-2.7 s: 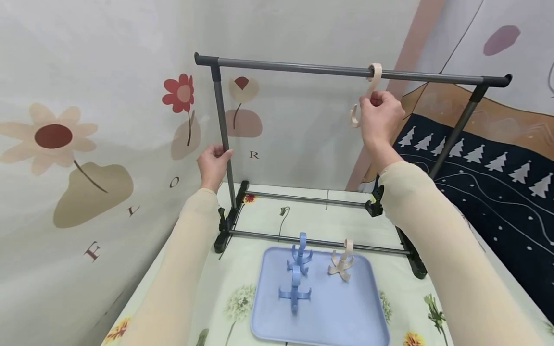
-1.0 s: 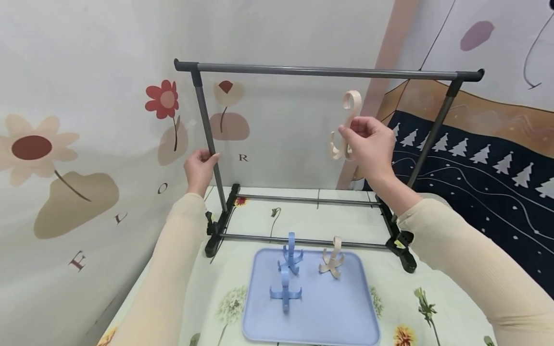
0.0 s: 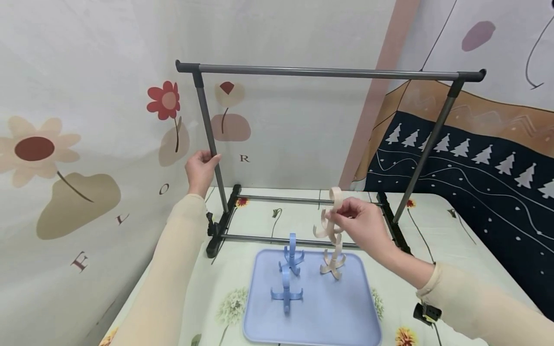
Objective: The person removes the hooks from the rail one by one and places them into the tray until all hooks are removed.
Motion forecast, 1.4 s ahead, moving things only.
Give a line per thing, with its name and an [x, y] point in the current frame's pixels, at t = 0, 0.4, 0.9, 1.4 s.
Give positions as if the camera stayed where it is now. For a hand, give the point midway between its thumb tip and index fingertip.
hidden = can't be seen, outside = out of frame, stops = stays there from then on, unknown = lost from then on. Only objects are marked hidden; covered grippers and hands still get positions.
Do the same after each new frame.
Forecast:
beige plastic multi-prong hook: [332, 215] [329, 251] [327, 277] [328, 285]
right hand: [323, 216] [319, 249] [317, 275] [318, 281]

